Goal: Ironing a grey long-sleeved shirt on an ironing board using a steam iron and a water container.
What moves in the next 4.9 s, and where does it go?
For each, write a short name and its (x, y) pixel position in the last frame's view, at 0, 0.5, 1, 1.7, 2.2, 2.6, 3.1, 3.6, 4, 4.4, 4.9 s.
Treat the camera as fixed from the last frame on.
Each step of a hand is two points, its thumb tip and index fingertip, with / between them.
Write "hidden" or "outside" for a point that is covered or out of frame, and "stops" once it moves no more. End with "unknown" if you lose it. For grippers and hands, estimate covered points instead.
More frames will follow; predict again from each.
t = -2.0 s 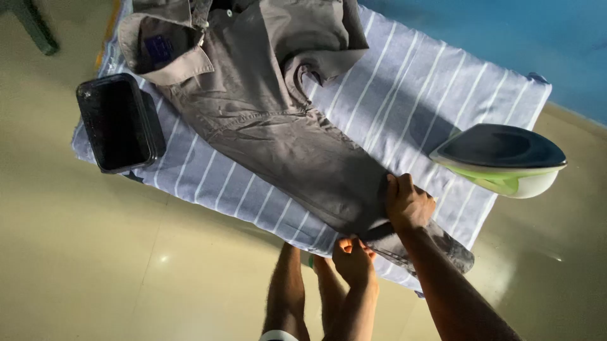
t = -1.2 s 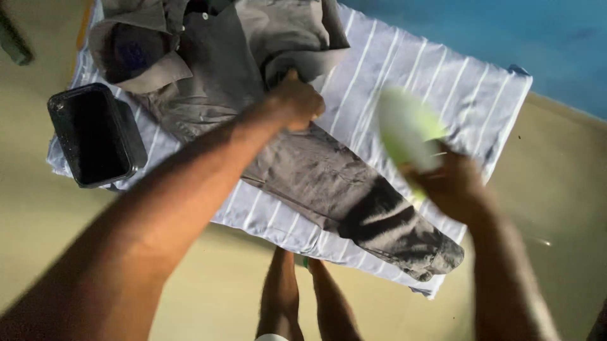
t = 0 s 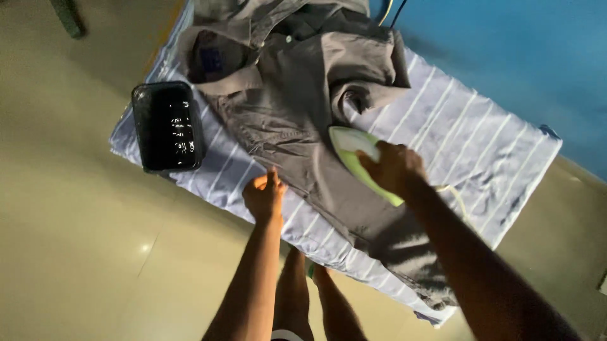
green and white steam iron: (366, 163) (330, 208) (366, 173) (312, 189) (354, 229) (276, 187) (327, 233) (289, 212) (320, 179) (300, 174) (296, 190)
grey long-sleeved shirt: (308, 128) (321, 125) (322, 126) (329, 124) (327, 127) (331, 127) (327, 132) (313, 134) (312, 138) (314, 139) (317, 141)
left hand: (269, 175)/(263, 180) (274, 164)/(265, 164) (315, 197)/(315, 202) (369, 242)/(370, 254) (363, 249)/(364, 259) (367, 249)/(368, 260) (300, 234)/(308, 234) (249, 181)/(249, 177) (249, 166)/(247, 172) (257, 163)/(253, 169) (252, 156)/(247, 158)
right hand: (358, 156)/(379, 157) (313, 219)/(334, 217) (360, 164)/(382, 160) (294, 185)/(319, 180) (353, 243)/(368, 227) (262, 196)/(292, 190) (323, 237)/(345, 236) (273, 207)/(298, 203) (316, 180)/(340, 170) (294, 184)/(318, 174) (292, 173)/(317, 183)

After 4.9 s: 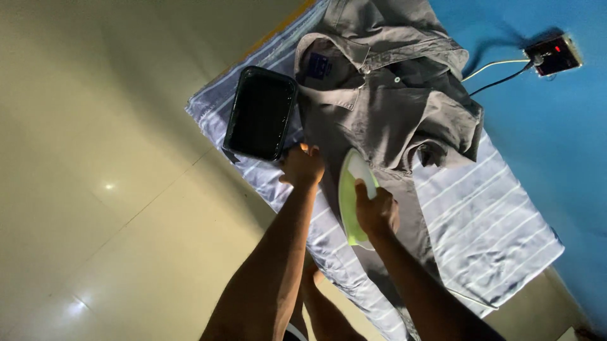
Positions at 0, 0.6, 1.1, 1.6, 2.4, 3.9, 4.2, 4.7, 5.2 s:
green and white steam iron: (359, 197) (339, 177) (338, 161) (341, 159) (338, 131) (436, 286) (391, 323) (444, 334) (422, 324)
grey long-sleeved shirt: (376, 157) (380, 156) (397, 152) (394, 146) (385, 145) (387, 202) (387, 202) (387, 202) (388, 219)
left hand: (316, 149)/(307, 148) (309, 155)/(305, 152) (316, 113)/(318, 110) (325, 79)/(330, 68) (311, 76)/(314, 68) (368, 227)/(374, 214) (400, 263)/(412, 248) (390, 282)/(401, 253) outside
right hand: (358, 179)/(371, 196) (326, 168)/(345, 167) (322, 145)/(344, 155) (331, 144)/(348, 163) (317, 126)/(337, 137) (432, 288)/(451, 283) (371, 335)/(386, 326) outside/(437, 321) (406, 337)/(424, 325)

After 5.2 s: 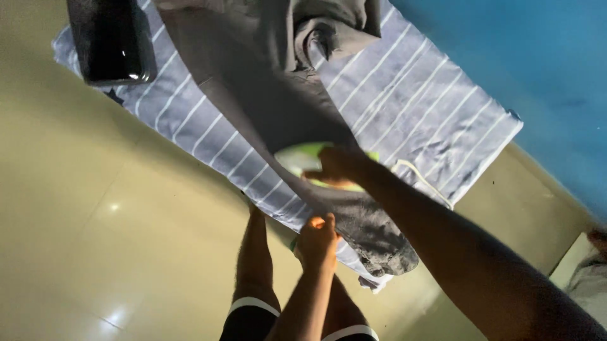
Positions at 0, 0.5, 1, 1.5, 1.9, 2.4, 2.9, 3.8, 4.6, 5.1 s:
green and white steam iron: (322, 167) (355, 205) (355, 229) (358, 231) (346, 240) (345, 244) (354, 193) (335, 150) (322, 151) (352, 212)
grey long-sleeved shirt: (266, 72) (276, 82) (276, 89) (276, 89) (272, 82) (275, 84) (278, 87) (239, 84) (244, 77) (265, 77)
left hand: (331, 214)/(330, 220) (375, 256)/(370, 253) (373, 272)/(374, 270) (349, 242)/(349, 248) (378, 281)/(378, 281) (319, 247)/(312, 239) (330, 233)/(329, 227) (360, 250)/(358, 250) (373, 257)/(367, 262) (300, 205)/(301, 203)
right hand: (305, 178)/(330, 171) (337, 208)/(355, 204) (345, 221)/(364, 224) (353, 220)/(372, 223) (336, 240)/(349, 235) (340, 235)/(357, 240) (351, 177)/(372, 171) (325, 137)/(344, 145) (317, 146)/(341, 135) (340, 230)/(359, 218)

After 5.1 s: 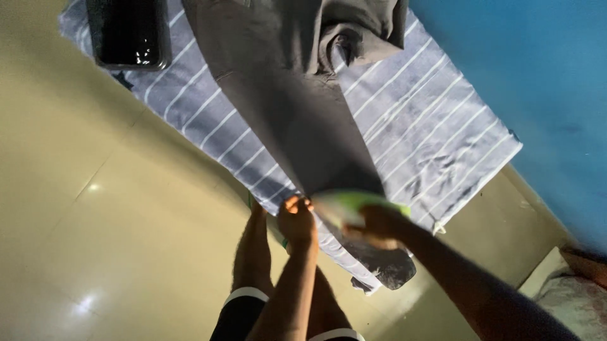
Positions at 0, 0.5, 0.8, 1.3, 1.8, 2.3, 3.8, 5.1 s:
green and white steam iron: (358, 214) (393, 264) (412, 230) (426, 82) (502, 139) outside stops
black plastic water container: (129, 27) (129, 27) (129, 27) (129, 27) outside outside hidden hidden
grey long-sleeved shirt: (285, 68) (321, 65) outside stops
left hand: (303, 202)/(304, 200) (293, 188)/(294, 185) (282, 155)/(284, 158) (201, 84)/(204, 86) (148, 70)/(153, 64) (197, 136)/(191, 130) outside/(198, 321) (114, 314)/(147, 287)
right hand: (342, 231)/(361, 220) (380, 307)/(389, 285) (395, 255)/(408, 239) (417, 129)/(434, 116) (483, 178)/(507, 156) (388, 197)/(392, 188) (280, 324)/(283, 320) unknown

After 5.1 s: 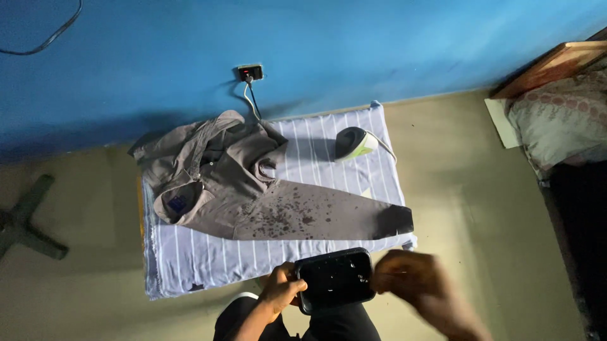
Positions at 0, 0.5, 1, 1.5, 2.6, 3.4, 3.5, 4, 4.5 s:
black plastic water container: (335, 280) (336, 285) (345, 292) (343, 289) (321, 266) (271, 247) (269, 246) (260, 229) (258, 229)
left hand: (303, 284)/(303, 277) (310, 288)/(305, 276) (314, 294)/(315, 281) (313, 294)/(311, 278) (299, 281)/(300, 272) (255, 266)/(257, 259) (255, 263)/(257, 260) (248, 246)/(246, 242) (245, 247)/(245, 242)
right hand: (386, 285)/(382, 282) (344, 278)/(343, 273) (390, 296)/(388, 297) (346, 285)/(344, 274) (318, 268)/(315, 256) (273, 241)/(276, 238) (267, 235)/(268, 234) (254, 189)/(251, 192) (252, 221)/(252, 218)

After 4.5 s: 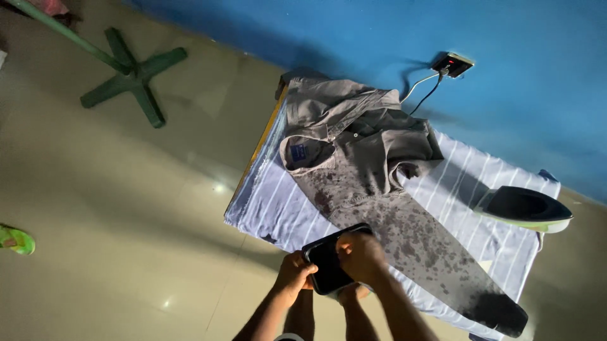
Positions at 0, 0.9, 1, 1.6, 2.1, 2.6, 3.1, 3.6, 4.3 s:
black plastic water container: (340, 260) (339, 267) (342, 265) (342, 262) (353, 265) (394, 312) (404, 336) outside outside
left hand: (315, 268)/(315, 260) (314, 275)/(315, 272) (315, 274)/(314, 270) (319, 270)/(317, 266) (327, 277)/(325, 275) (366, 315)/(366, 308) (375, 330)/(372, 324) (369, 339)/(366, 324) outside
right hand: (341, 250)/(341, 246) (334, 266)/(336, 260) (336, 268)/(339, 255) (349, 214)/(356, 208) (354, 258)/(356, 255) (402, 309)/(406, 296) outside outside/(405, 340) outside

